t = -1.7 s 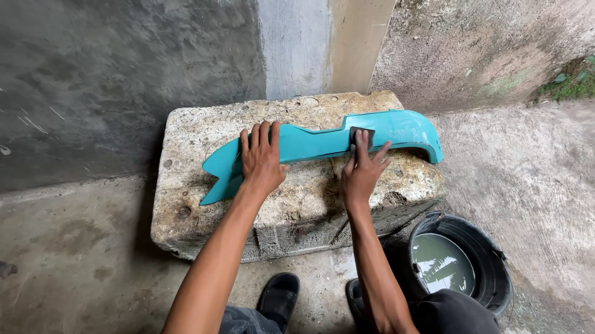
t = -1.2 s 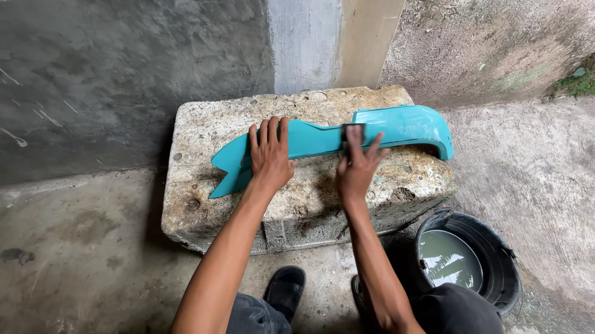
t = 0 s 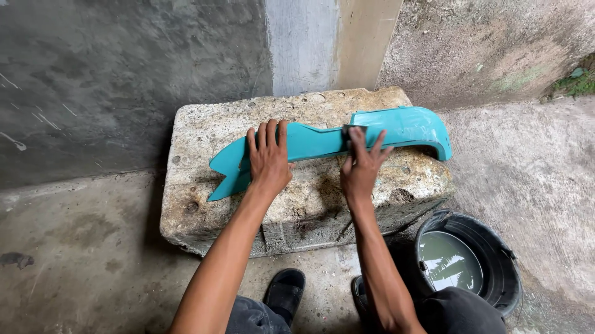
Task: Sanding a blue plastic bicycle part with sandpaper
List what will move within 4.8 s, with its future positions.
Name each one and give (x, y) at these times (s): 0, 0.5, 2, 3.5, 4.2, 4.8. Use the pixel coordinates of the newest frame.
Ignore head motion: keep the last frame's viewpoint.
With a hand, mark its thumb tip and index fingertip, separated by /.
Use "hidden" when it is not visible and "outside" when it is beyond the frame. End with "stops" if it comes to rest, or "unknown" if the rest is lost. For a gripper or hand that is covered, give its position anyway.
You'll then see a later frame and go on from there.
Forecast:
turquoise plastic bicycle part: (325, 142) (323, 142) (326, 143) (342, 183) stops
small dark sandpaper piece: (352, 134) (346, 134) (386, 137) (356, 164) (358, 160) (353, 162)
left hand: (290, 166)/(285, 123) (289, 167)/(284, 123) (290, 167)/(286, 122) (331, 214)/(307, 181) (332, 215)/(310, 178) (331, 215)/(325, 184)
right hand: (351, 149)/(349, 127) (349, 149)/(342, 133) (398, 139)/(401, 132) (372, 174)/(359, 166) (376, 177)/(364, 160) (366, 182)/(353, 165)

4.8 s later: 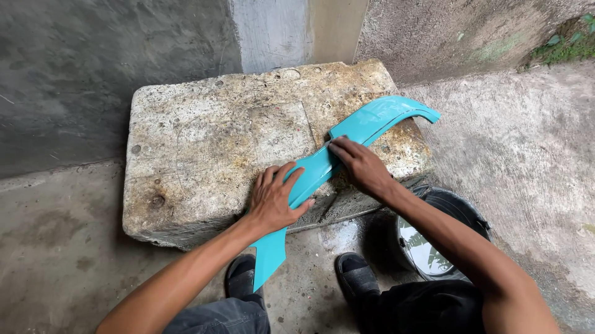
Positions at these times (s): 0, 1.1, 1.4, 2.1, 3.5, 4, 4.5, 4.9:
turquoise plastic bicycle part: (319, 165) (317, 163) (316, 164) (320, 162) (319, 164) (317, 166) (317, 166) (334, 149)
small dark sandpaper piece: (331, 145) (328, 143) (326, 147) (336, 136) (329, 143) (327, 146) (326, 147) (314, 158)
right hand: (345, 165)/(331, 148) (341, 163)/(324, 147) (340, 164)/(320, 150) (350, 155)/(333, 140) (343, 157)/(327, 146) (342, 160)/(323, 150) (342, 161)/(322, 153) (321, 176)/(304, 168)

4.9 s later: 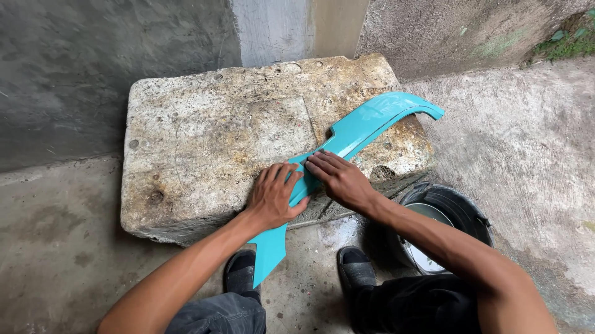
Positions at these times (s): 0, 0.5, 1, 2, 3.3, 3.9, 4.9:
turquoise plastic bicycle part: (336, 147) (336, 145) (338, 143) (312, 166) (315, 165) (320, 160) (316, 163)
small dark sandpaper piece: (315, 155) (315, 155) (318, 152) (324, 148) (326, 145) (335, 137) (326, 144)
right hand: (323, 174)/(305, 165) (332, 173)/(309, 164) (334, 172)/(310, 162) (337, 166)/(317, 156) (339, 160)/(318, 151) (352, 151)/(335, 139) (340, 158)/(319, 149)

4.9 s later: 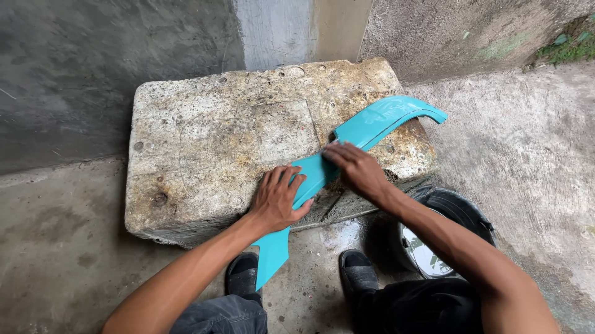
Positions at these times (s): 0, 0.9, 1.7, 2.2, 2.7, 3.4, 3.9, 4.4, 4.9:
turquoise plastic bicycle part: (319, 167) (338, 149) (323, 164) (324, 164) (325, 162) stops
small dark sandpaper piece: (329, 148) (318, 160) (337, 141) (339, 140) (345, 137) (347, 141) (349, 142) (354, 138) (355, 137)
right hand: (342, 162)/(322, 153) (330, 177)/(311, 168) (351, 155)/(334, 144) (353, 156)/(337, 142) (359, 155)/(341, 141) (359, 157)/(343, 144) (363, 160)/(346, 146) (369, 155)/(351, 141) (371, 153)/(352, 140)

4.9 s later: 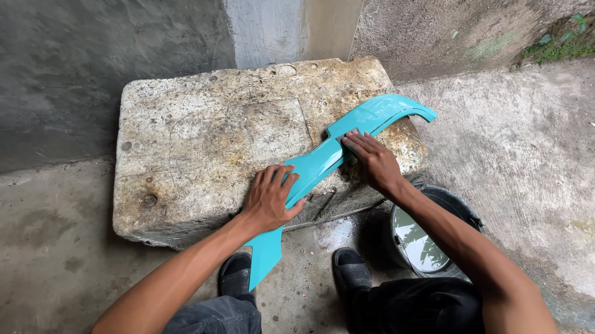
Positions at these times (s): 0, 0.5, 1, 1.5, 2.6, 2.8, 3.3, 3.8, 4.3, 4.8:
small dark sandpaper piece: (347, 136) (343, 141) (346, 141) (345, 144) (355, 139) (329, 161) (336, 154) (341, 148) (339, 150) (347, 146)
right hand: (362, 152)/(344, 139) (357, 157)/(338, 144) (364, 160)/(341, 143) (359, 162)/(340, 148) (369, 159)/(352, 142) (347, 180)/(324, 167) (353, 176)/(332, 160) (354, 171)/(336, 155) (356, 172)/(338, 156) (360, 169)/(342, 151)

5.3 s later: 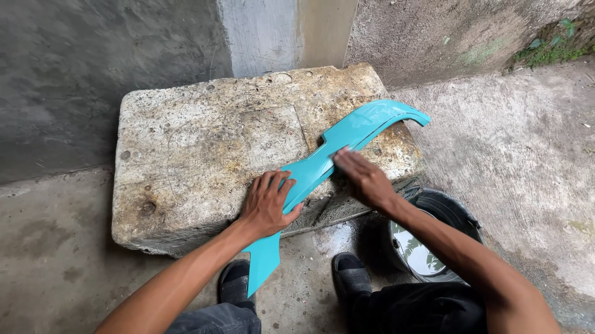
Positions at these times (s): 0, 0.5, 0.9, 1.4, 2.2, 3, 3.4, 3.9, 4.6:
small dark sandpaper piece: (338, 154) (351, 144) (354, 142) (354, 141) (322, 169) (348, 146) (347, 149) (342, 151) (347, 144)
right hand: (352, 176)/(333, 159) (361, 167)/(347, 148) (360, 163)/(352, 143) (354, 157)/(350, 143) (330, 184)/(321, 171) (352, 163)/(349, 147) (352, 168)/(347, 151) (347, 171)/(340, 154) (350, 162)/(346, 146)

